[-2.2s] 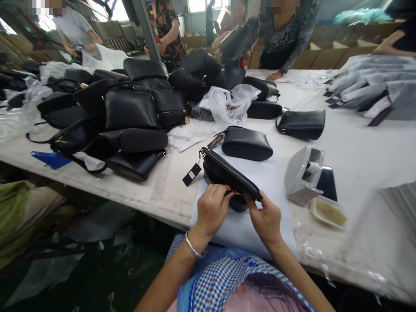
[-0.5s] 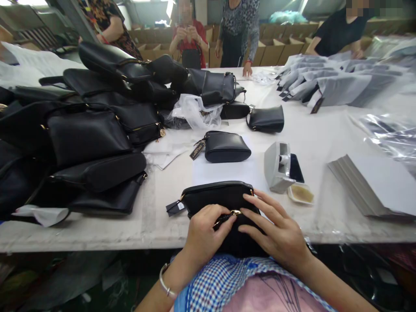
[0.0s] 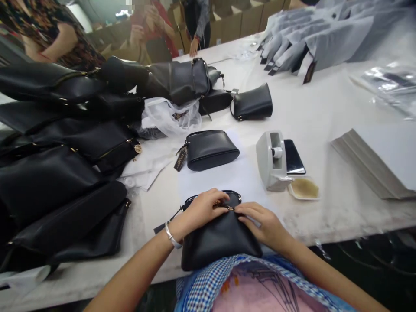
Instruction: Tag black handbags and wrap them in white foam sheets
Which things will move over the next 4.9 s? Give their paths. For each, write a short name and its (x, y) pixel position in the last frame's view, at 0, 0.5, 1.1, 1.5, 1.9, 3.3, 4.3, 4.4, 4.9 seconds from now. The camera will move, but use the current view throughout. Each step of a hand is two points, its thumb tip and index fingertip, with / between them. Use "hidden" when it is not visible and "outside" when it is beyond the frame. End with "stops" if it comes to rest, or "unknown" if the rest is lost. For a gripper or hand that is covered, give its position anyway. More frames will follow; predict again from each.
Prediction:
black handbag with gold zipper: (220, 234) (209, 204) (209, 197) (209, 195) (206, 193) (196, 274) (199, 262) (197, 262) (196, 269)
left hand: (228, 209)/(230, 204) (226, 195)/(227, 198) (225, 192)/(223, 194) (220, 189)/(222, 192) (219, 192)/(224, 191) outside/(208, 304) (212, 293)/(209, 275) (212, 291)/(210, 275) (211, 289)/(212, 284)
right hand: (242, 217)/(235, 212) (237, 203)/(229, 200) (234, 196)/(229, 195) (233, 195)/(228, 190) (230, 192)/(232, 182) (221, 288)/(216, 250) (218, 282)/(217, 243) (218, 284)/(217, 244) (220, 290)/(217, 250)

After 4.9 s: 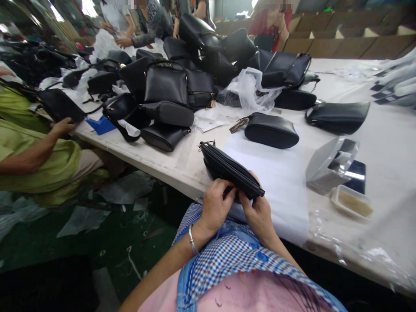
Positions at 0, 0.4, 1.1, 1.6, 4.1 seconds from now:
black handbag with gold zipper: (231, 172) (231, 173) (228, 171) (224, 165) (230, 142)
left hand: (235, 188)/(236, 187) (201, 165)/(203, 165) (207, 163)/(212, 160) (204, 154)/(207, 152) (200, 160)/(198, 157)

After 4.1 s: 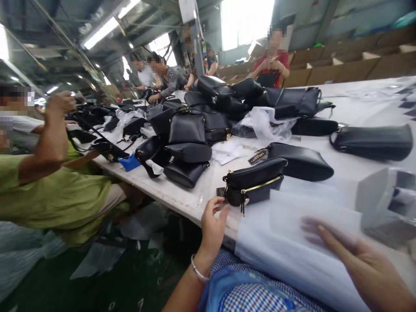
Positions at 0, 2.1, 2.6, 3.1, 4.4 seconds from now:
small white foam piece: (315, 221) (244, 203) (241, 213) (240, 213) (237, 214)
left hand: (227, 204)/(224, 200) (244, 209)/(242, 206) (243, 206)/(241, 208) (245, 215)/(242, 205) (240, 215)/(238, 205)

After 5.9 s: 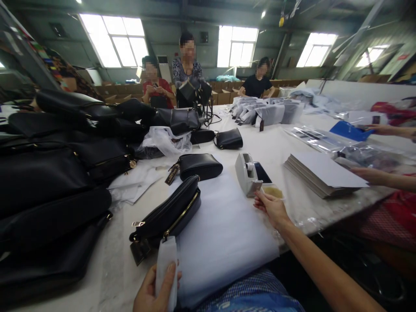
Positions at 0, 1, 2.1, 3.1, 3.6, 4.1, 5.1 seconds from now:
left hand: (175, 262)/(173, 262) (168, 268)/(173, 265) (176, 263)/(177, 261) unknown
right hand: (255, 192)/(255, 196) (171, 252)/(175, 264) (179, 258)/(176, 256) (259, 178)/(258, 177) (263, 177)/(257, 178) (257, 192)/(258, 196) (179, 281)/(170, 290)

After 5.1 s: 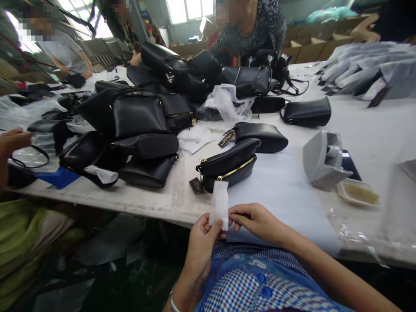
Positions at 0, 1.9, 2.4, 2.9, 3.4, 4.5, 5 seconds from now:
black handbag with gold zipper: (229, 166) (229, 166) (229, 166) (222, 169) (235, 163) (262, 168) (267, 170)
black handbag with hang tag: (260, 137) (262, 134) (197, 112) stops
small white foam piece: (220, 205) hidden hidden (227, 187) (220, 173) (226, 168) (226, 168)
left hand: (222, 219)/(222, 215) (250, 123)/(245, 129) (195, 115)/(190, 94) (203, 126)/(201, 121) (220, 179)/(203, 155) (261, 178)/(263, 156) (256, 181)/(264, 156)
right hand: (230, 217)/(220, 219) (281, 129)/(284, 128) (233, 113)/(227, 112) (249, 162)/(234, 152) (265, 153)/(252, 143) (363, 185)/(355, 173) (308, 130)/(299, 123)

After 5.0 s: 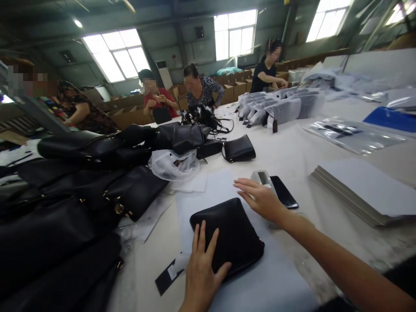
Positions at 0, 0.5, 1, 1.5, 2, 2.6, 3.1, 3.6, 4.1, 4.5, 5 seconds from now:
black handbag with gold zipper: (228, 236) (226, 236) (227, 235) (227, 235) (227, 235) (227, 235) (229, 245) (226, 240) (227, 239) (227, 237) (221, 236)
large white foam sheet: (237, 256) (230, 239) (230, 236) (228, 231) (230, 233) (232, 243) (235, 264) (233, 270) (233, 279) (236, 276) (227, 245)
left hand: (221, 261)/(217, 229) (208, 245)/(206, 226) (204, 192)/(206, 178) (205, 183)/(206, 181) (205, 190)/(204, 188) (187, 217)/(192, 216) (219, 252)/(218, 226) (228, 263)/(230, 240) (229, 264)/(230, 240) (231, 262)/(228, 238) (215, 251)/(224, 242)
right hand: (241, 192)/(233, 185) (216, 183)/(216, 185) (219, 187)/(217, 189) (219, 176)/(218, 177) (225, 177)/(222, 179) (244, 199)/(236, 200) (256, 227)/(246, 227) (278, 291)/(265, 275) outside (261, 275)/(259, 277) (244, 240)/(240, 230)

